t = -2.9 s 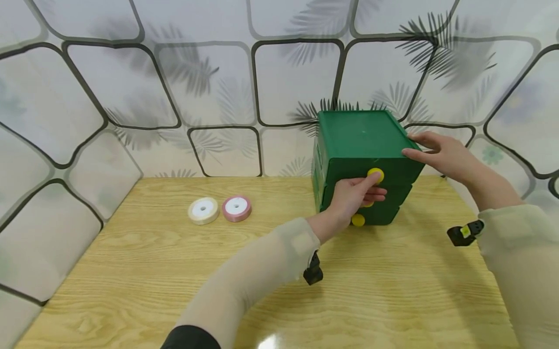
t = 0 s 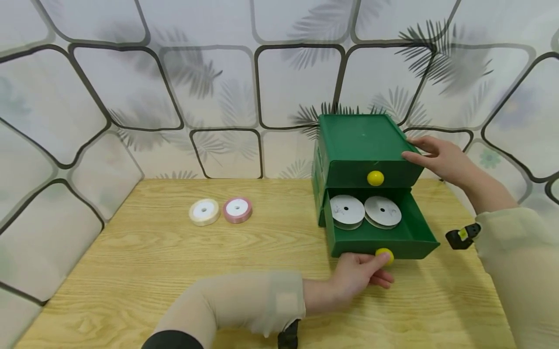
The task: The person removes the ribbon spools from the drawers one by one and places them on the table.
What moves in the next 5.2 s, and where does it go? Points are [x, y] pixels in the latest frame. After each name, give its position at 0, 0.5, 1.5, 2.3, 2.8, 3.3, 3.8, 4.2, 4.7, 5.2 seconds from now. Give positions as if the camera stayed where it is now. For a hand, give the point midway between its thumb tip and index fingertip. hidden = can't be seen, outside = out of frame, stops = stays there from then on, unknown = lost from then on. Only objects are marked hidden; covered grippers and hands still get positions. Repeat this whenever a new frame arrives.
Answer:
white ribbon spool: [347, 211] [347, 211] [347, 211] [347, 211] [347, 211] [350, 215] [352, 218] [353, 223] stops
left hand: [390, 259] [393, 267] [382, 263] [369, 209] [363, 215] [361, 218] [357, 221] [358, 224] stops

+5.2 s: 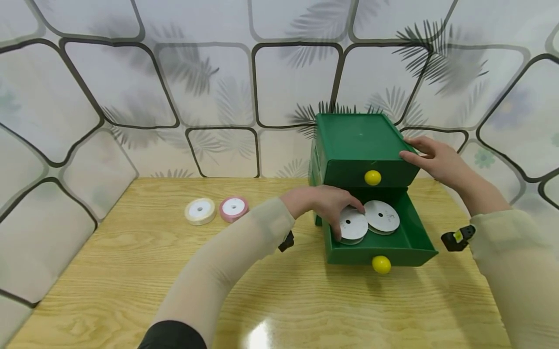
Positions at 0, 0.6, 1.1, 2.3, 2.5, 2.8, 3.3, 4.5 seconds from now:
white ribbon spool: [351, 225] [354, 222] [352, 207] [305, 199] [288, 208] [262, 218] [225, 229] [191, 241]
left hand: [354, 225] [356, 221] [354, 209] [307, 201] [290, 209] [265, 218] [228, 230] [195, 240]

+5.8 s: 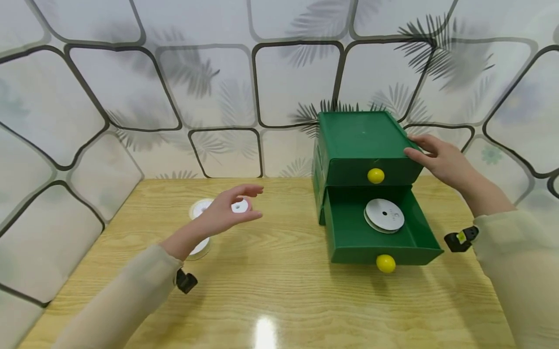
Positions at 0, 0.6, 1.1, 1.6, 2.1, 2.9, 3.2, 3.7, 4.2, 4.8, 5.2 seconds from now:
white ribbon spool: [384, 215] [384, 215] [384, 215] [384, 215] [384, 215] [387, 217] [385, 219] [382, 219] [364, 209] [338, 200] [318, 201]
left hand: [263, 201] [323, 191] [363, 198] [379, 208] [385, 212] [387, 216] [386, 217] [382, 219] [365, 211] [340, 203] [320, 204]

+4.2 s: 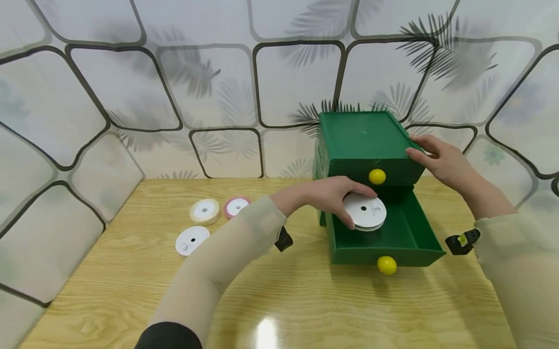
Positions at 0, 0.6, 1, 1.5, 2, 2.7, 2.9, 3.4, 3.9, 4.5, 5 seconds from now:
white ribbon spool: [365, 210] [339, 201] [318, 202] [293, 211] [269, 220] [240, 231] [235, 235] stops
left hand: [366, 212] [341, 204] [321, 205] [296, 214] [270, 221] [242, 232] [237, 235] [235, 238] [236, 239] [239, 236] [260, 222]

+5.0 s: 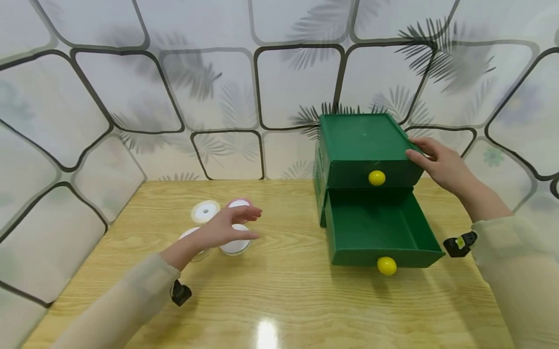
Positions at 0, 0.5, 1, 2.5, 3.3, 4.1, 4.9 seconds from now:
green middle drawer with yellow knob: [382, 235] [382, 235] [382, 235] [382, 233] [383, 227] [373, 211] [368, 201]
left hand: [261, 223] [298, 240] [325, 268] [392, 272] [393, 257] [380, 227] [372, 207]

